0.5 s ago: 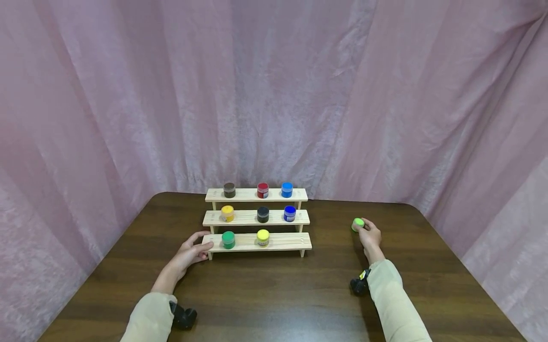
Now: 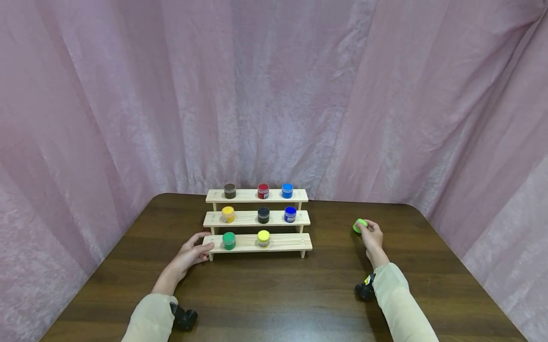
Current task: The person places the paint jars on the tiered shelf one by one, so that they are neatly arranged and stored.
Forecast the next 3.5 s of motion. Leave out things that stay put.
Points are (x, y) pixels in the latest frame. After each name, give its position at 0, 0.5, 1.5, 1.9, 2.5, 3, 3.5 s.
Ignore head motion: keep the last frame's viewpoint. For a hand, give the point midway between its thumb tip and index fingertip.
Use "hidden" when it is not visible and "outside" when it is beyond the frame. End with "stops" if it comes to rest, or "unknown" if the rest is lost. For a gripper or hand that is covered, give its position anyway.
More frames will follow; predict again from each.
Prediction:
lime green paint jar: (360, 225) (358, 223) (341, 216) (326, 218) (304, 229) (296, 235) hidden
right hand: (357, 222) (355, 219) (337, 212) (322, 214) (300, 226) (293, 233) unknown

